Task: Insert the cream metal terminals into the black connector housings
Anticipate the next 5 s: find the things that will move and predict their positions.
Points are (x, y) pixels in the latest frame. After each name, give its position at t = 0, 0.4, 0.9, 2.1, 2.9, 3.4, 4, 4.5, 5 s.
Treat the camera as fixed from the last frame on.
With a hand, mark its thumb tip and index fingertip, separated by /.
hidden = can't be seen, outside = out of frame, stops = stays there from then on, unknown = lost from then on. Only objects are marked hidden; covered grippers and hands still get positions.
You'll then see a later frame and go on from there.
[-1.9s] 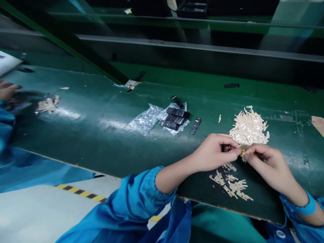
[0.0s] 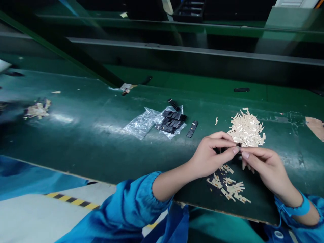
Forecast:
black plastic housing: (192, 129) (192, 129) (192, 129) (191, 126) (205, 131) (235, 158) (223, 136) (235, 149) (237, 151)
small cream and black terminal strip: (239, 149) (241, 153) (243, 156) (245, 157) (246, 157) (240, 146) (245, 143) (244, 152) (245, 153)
left hand: (238, 151)/(241, 152) (238, 156)/(241, 158) (240, 156)/(242, 157) (204, 129)/(196, 129) (200, 135)/(205, 134) (233, 158)/(239, 156) (230, 136)/(229, 140) (237, 158)/(245, 146) (237, 162)/(246, 146)
right hand: (240, 154)/(237, 157) (242, 153)/(243, 155) (244, 153)/(245, 156) (246, 156)/(248, 160) (246, 154)/(249, 158) (241, 153)/(244, 143) (246, 147)/(248, 143) (244, 149)/(245, 152) (246, 151)/(247, 154)

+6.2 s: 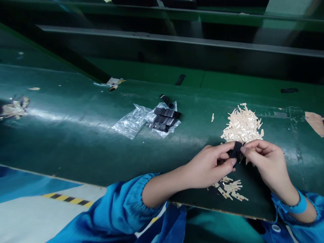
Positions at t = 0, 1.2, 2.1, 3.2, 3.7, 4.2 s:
left hand: (235, 163)/(244, 150) (235, 160)/(243, 149) (236, 163)/(245, 151) (233, 154)/(241, 140) (234, 158)/(243, 148) (234, 159)/(243, 151)
right hand: (242, 151)/(243, 154) (240, 150)/(243, 151) (238, 153)/(242, 157) (238, 152)/(244, 158) (243, 152)/(248, 157) (250, 149)/(253, 154)

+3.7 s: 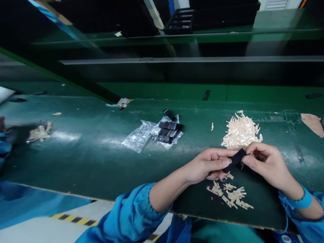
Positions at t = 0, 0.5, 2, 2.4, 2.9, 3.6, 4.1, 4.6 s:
black plastic housing: (235, 160) (235, 161) (254, 88) stops
small cream and black terminal strip: hidden hidden (228, 171) (232, 162) (236, 157) stops
left hand: (233, 164)/(243, 154) (233, 165)/(243, 156) (224, 171)/(221, 170) (231, 159)/(229, 162) (232, 156)/(236, 156) (225, 158)/(233, 157) (233, 159)/(234, 160) (234, 164)/(233, 165)
right hand: (241, 158)/(248, 162) (247, 154)/(251, 158) (237, 173)/(235, 173) (236, 165)/(235, 168) (237, 159)/(236, 164) (238, 161)/(233, 164) (239, 162)/(236, 168) (239, 163)/(236, 171)

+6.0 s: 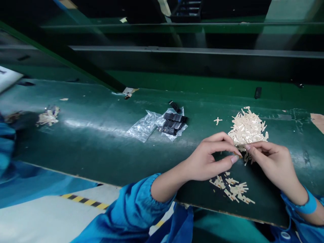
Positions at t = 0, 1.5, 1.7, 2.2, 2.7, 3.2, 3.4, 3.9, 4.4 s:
black plastic housing: hidden hidden hidden hidden (197, 124) (207, 137) (208, 138) (215, 126) (237, 153)
small cream and black terminal strip: (243, 152) (246, 158) (246, 156) (245, 159) (246, 158) (246, 158) (246, 158) (247, 157) (246, 151)
left hand: (237, 158)/(244, 159) (244, 158)/(243, 158) (247, 159)/(241, 161) (187, 118)/(191, 110) (197, 128)/(197, 122) (208, 141)/(208, 134) (211, 146)/(210, 135) (215, 132)/(217, 131) (238, 159)/(243, 142)
right hand: (247, 147)/(246, 153) (244, 157)/(246, 159) (241, 159)/(244, 162) (245, 161)/(246, 165) (246, 157)/(247, 162) (245, 156)/(247, 162) (245, 156)/(248, 161) (245, 153)/(246, 156) (246, 150)/(247, 152)

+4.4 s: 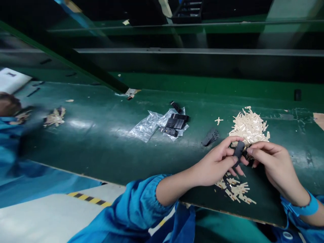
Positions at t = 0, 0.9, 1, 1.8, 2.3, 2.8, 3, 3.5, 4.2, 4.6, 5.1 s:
small cream and black terminal strip: (247, 151) (247, 153) (247, 153) (247, 152) (246, 153) (246, 153) (246, 150) (246, 152) (248, 154) (252, 156) (251, 157)
right hand: (248, 150)/(248, 152) (247, 152)/(248, 154) (247, 152)/(248, 154) (246, 152)/(247, 154) (245, 153)/(247, 154) (244, 153)/(247, 152) (246, 151)/(247, 152) (243, 155)/(248, 161) (242, 159)/(247, 160) (246, 152)/(253, 167) (243, 157)/(247, 160)

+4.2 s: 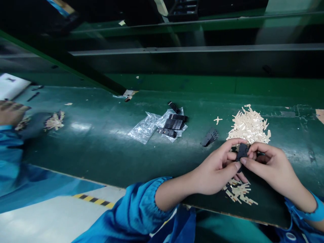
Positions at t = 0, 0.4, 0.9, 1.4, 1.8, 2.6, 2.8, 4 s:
black plastic housing: (241, 153) (242, 158) (239, 158) (236, 159) (239, 160) (241, 157) (240, 160) (285, 89)
left hand: (243, 164)/(248, 145) (244, 162)/(250, 144) (242, 157)/(251, 142) (240, 158)/(249, 143) (242, 158)/(247, 148) (239, 161)/(248, 141) (238, 159)/(247, 140) (223, 157)/(226, 162)
right hand: (242, 159)/(247, 160) (246, 152)/(253, 167) (243, 158)/(247, 161) (247, 158)/(250, 156) (253, 152)/(258, 157) (248, 151)/(247, 154) (244, 165)/(241, 153) (239, 167)/(239, 166)

